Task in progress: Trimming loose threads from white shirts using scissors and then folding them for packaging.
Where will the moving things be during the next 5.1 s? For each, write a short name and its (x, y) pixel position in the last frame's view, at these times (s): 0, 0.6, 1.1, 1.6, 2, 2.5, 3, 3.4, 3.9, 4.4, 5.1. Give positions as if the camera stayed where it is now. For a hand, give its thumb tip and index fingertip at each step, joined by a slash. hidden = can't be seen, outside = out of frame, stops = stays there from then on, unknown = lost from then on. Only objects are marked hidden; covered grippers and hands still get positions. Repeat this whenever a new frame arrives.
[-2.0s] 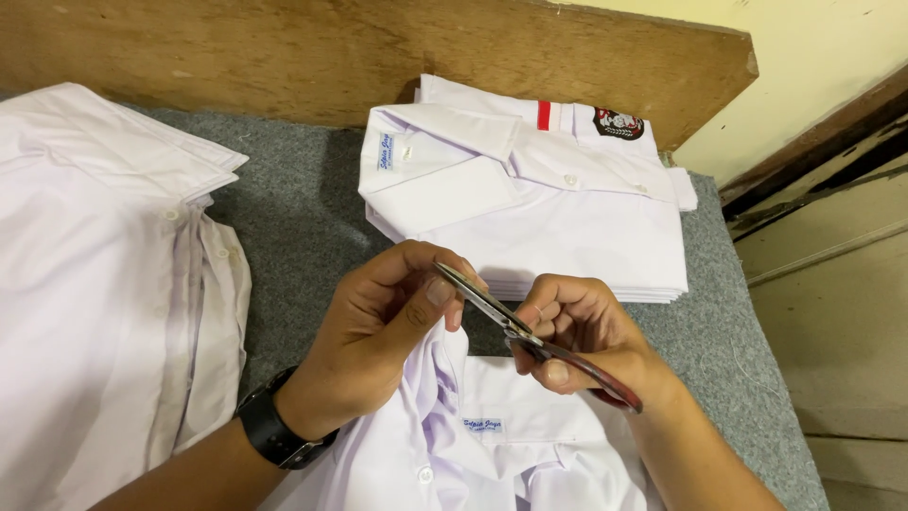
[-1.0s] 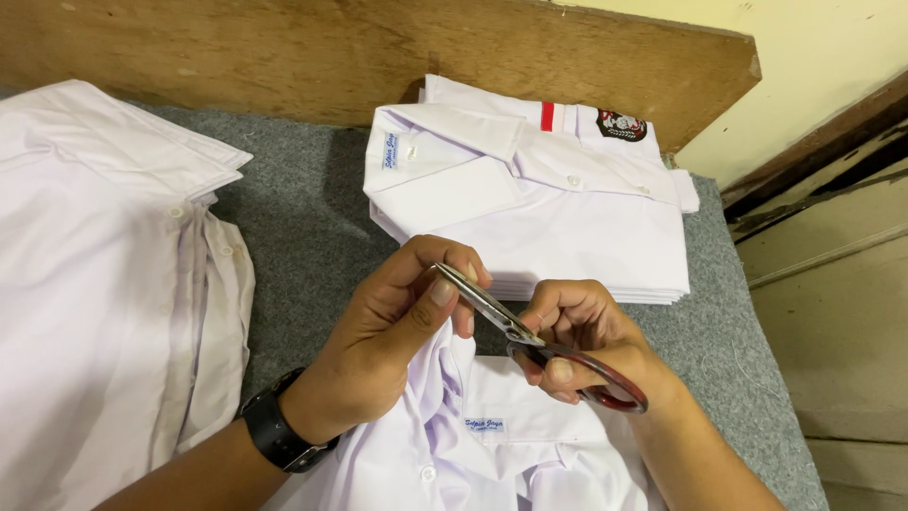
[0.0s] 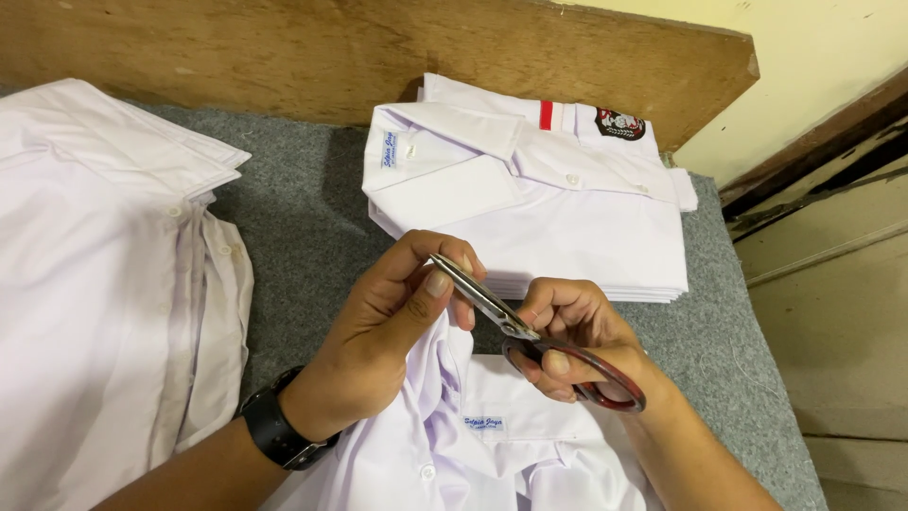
red-handled scissors: (538, 342) (532, 346) (531, 344) (529, 355) (524, 362) (531, 374) (526, 367) (526, 365) (535, 352) (517, 332) (523, 321)
left hand: (440, 280)/(468, 270) (441, 286)/(465, 285) (472, 313)/(494, 284) (497, 342)/(512, 316) (492, 346)/(495, 340) (501, 362)/(501, 357) (499, 356)/(498, 351) (493, 350)/(492, 341) (494, 357)/(500, 307) (504, 353)/(515, 299) (501, 352)/(471, 350)
right hand: (554, 366)/(526, 338) (516, 384)/(523, 330) (517, 383)/(523, 323) (514, 396)/(521, 342) (508, 403)/(511, 343) (520, 418)/(512, 354) (514, 410)/(509, 350) (517, 410)/(502, 342) (529, 394)/(520, 331) (508, 363)/(518, 313) (522, 344)/(528, 299)

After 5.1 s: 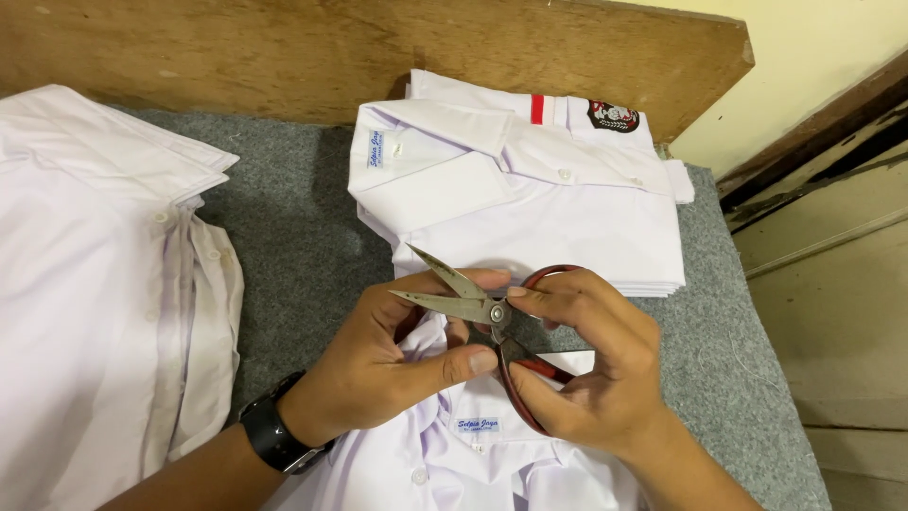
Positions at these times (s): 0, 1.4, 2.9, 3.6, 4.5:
red-handled scissors: (512, 324) (502, 306) (494, 345) (500, 349) (557, 294)
left hand: (489, 356)/(459, 355) (455, 292)/(434, 349) (436, 294)/(476, 264) (438, 302)/(452, 241) (433, 336)/(435, 235)
right hand: (512, 347)/(517, 301) (497, 348)/(510, 271) (496, 388)/(468, 297) (508, 385)/(467, 301) (593, 332)/(557, 251)

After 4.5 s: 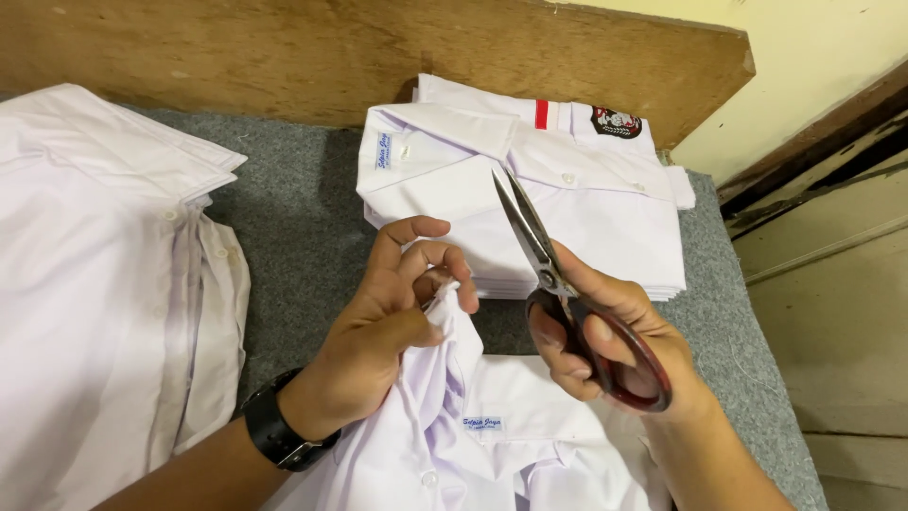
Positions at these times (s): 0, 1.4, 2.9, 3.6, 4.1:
red-handled scissors: (563, 295) (537, 323) (535, 326) (623, 234) (721, 355)
white button-up shirt: (477, 444) (476, 440) (477, 438) (481, 442) (475, 471)
left hand: (440, 335)/(444, 236) (456, 303)/(413, 277) (463, 310)/(394, 286) (460, 299)/(402, 284) (449, 287)/(412, 277)
right hand: (598, 332)/(563, 253) (558, 360)/(514, 300) (551, 367)/(511, 304) (611, 260)/(627, 187) (716, 369)/(730, 390)

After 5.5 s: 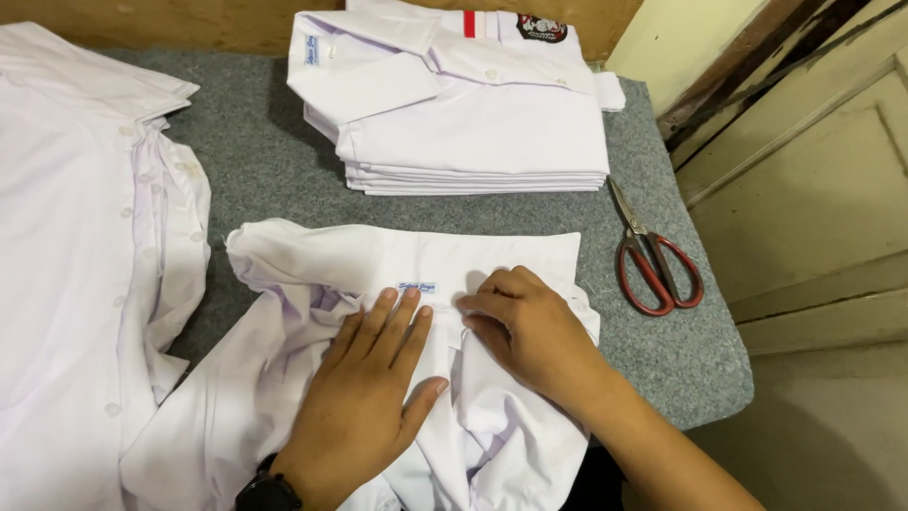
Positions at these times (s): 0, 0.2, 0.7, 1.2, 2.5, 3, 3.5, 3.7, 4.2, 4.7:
white button-up shirt: (433, 369) (434, 367) (407, 365) (396, 357) (389, 341) (394, 351) (393, 362) (394, 362) (392, 367) (398, 368)
left hand: (444, 380)/(428, 316) (444, 381)/(429, 311) (371, 342)/(351, 332) (382, 355)/(345, 286) (333, 307)/(318, 260) (332, 310)/(325, 272) (344, 310)/(336, 258) (322, 306)/(326, 265) (319, 309)/(325, 266) (329, 305)/(330, 275)
right hand: (468, 318)/(456, 302) (464, 322)/(476, 326) (648, 291)/(671, 267) (411, 296)/(406, 288) (381, 282)/(369, 248) (464, 226)/(455, 239) (746, 284)/(798, 243) (483, 344)/(465, 310) (380, 299)/(391, 294) (727, 311)/(758, 298)

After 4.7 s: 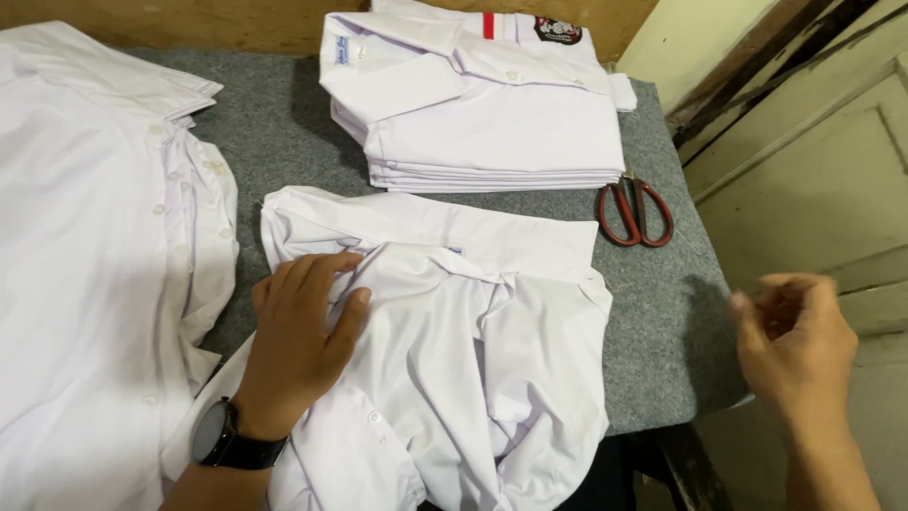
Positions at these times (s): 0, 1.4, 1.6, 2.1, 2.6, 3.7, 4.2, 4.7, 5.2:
white button-up shirt: (426, 355) (423, 306) (424, 290) (439, 293) (448, 293) (437, 300) (435, 301) (433, 300) (425, 318)
left hand: (360, 293)/(358, 266) (527, 352)/(515, 354) (530, 357)/(504, 368) (574, 374)/(581, 311) (562, 352)/(547, 329) (491, 321)/(490, 366) (487, 322)/(482, 359) (487, 326)/(485, 357) (488, 462)/(469, 361)
right hand: (737, 299)/(768, 286) (558, 305)/(559, 306) (640, 287)/(623, 286) (598, 345)/(590, 347) (768, 298)/(795, 231) (518, 379)/(512, 353) (529, 379)/(530, 374) (736, 284)/(805, 244) (520, 394)/(523, 393)

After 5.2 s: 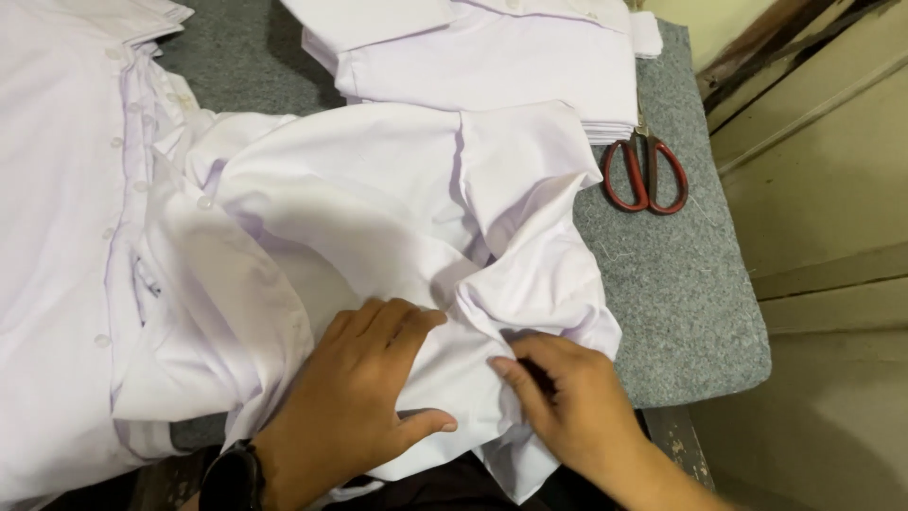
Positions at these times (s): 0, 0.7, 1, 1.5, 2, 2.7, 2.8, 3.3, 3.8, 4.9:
white button-up shirt: (397, 277) (378, 316) (371, 331) (361, 337) (373, 322) (369, 326) (369, 329) (365, 332) (391, 301) (384, 321)
left hand: (455, 433)/(441, 326) (318, 466)/(311, 319) (314, 482)/(303, 325) (290, 480)/(326, 392) (343, 454)/(348, 356) (358, 458)/(353, 359) (359, 457)/(354, 360) (359, 454)/(352, 362) (365, 440)/(362, 356) (363, 436)/(357, 359)
right hand: (494, 366)/(499, 365) (441, 395)/(430, 371) (361, 400)/(353, 388) (379, 436)/(373, 408) (375, 397)/(379, 395) (423, 410)/(418, 398) (427, 410)/(427, 407) outside/(401, 504) outside (435, 492)/(414, 454)

